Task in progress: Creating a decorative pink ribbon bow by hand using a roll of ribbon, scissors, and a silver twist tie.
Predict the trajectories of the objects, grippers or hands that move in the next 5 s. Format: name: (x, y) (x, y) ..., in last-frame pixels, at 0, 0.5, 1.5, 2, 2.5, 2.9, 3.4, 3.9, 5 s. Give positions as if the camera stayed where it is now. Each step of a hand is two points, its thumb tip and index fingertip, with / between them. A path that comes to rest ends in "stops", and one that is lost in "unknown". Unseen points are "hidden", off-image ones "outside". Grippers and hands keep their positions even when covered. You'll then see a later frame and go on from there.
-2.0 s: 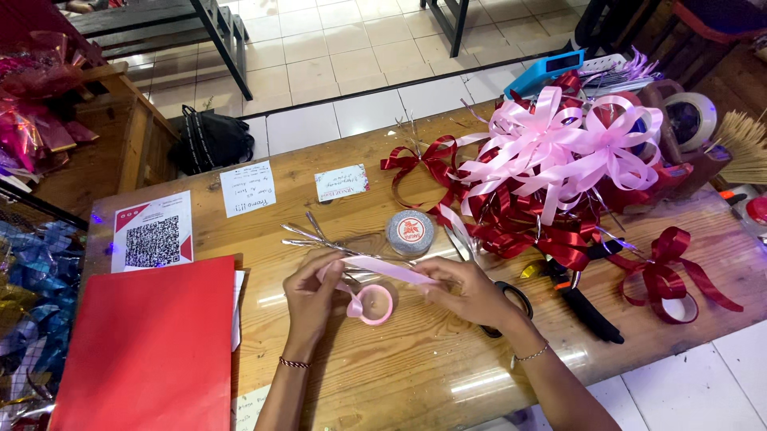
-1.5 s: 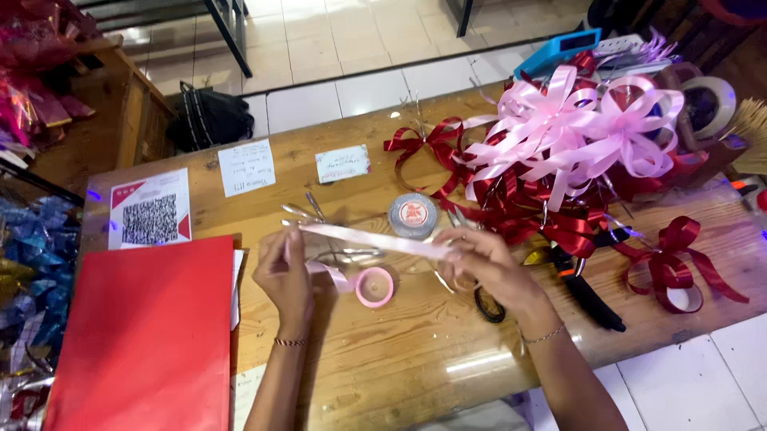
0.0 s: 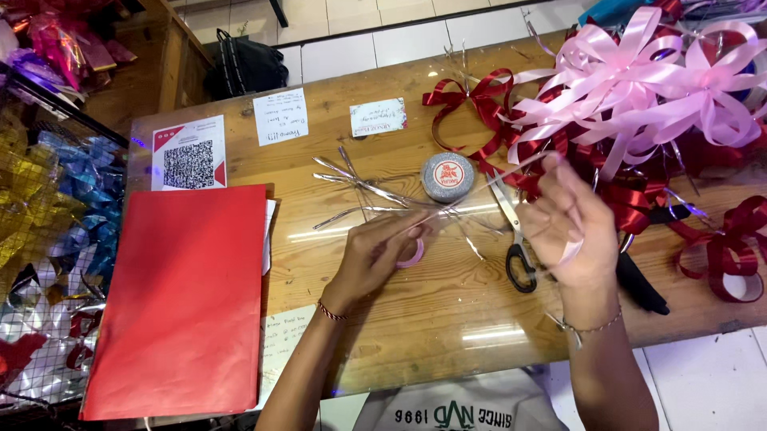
pink satin ribbon: (485, 188) (443, 199) (385, 173) (407, 170) (354, 176) (413, 205) (423, 213) (425, 201) (466, 275)
pink ribbon roll: (409, 249) (381, 247) stops
left hand: (415, 232)/(430, 212) (426, 209)/(434, 195) (390, 176)/(387, 165) (412, 187)/(407, 172) (357, 175)/(351, 162) (409, 212)/(406, 191) (419, 231)/(420, 207) (427, 210)/(419, 200) (452, 275)/(462, 274)
right hand: (565, 173)/(546, 155) (449, 210)/(463, 182) (438, 232)/(455, 207) (398, 251)/(395, 239) (461, 243)/(454, 241) (439, 206)/(431, 199) (424, 212)/(422, 211) (429, 204)/(426, 202) (457, 202)/(448, 176)

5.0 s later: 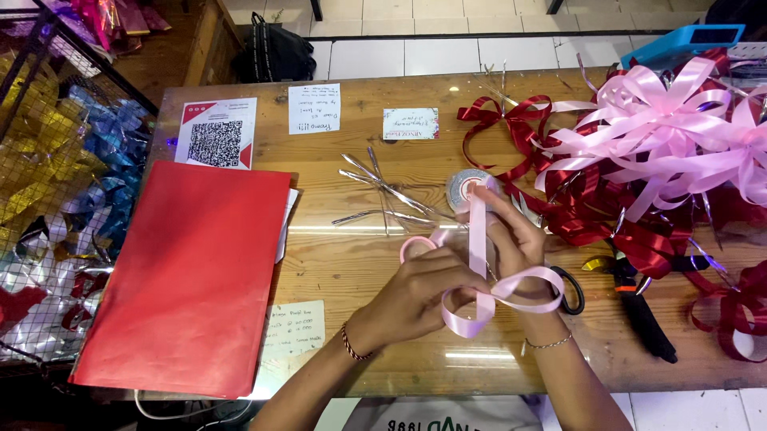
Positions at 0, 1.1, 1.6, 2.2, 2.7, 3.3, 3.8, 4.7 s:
pink satin ribbon: (489, 293) (469, 226) (455, 215) (436, 205) (387, 152) (452, 203) (455, 209) (439, 217)
left hand: (480, 291)/(490, 291) (466, 233)/(467, 211) (443, 207)/(450, 198) (424, 203)/(430, 190) (388, 163)/(381, 149) (450, 210)/(446, 210) (461, 224)/(455, 222) (446, 219)/(441, 212)
right hand: (486, 218)/(479, 191) (457, 249)/(479, 189) (450, 245)/(473, 192) (460, 239)/(458, 206) (452, 238)/(442, 228) (460, 221)/(460, 218) (461, 221)/(470, 218) (451, 223)/(454, 216)

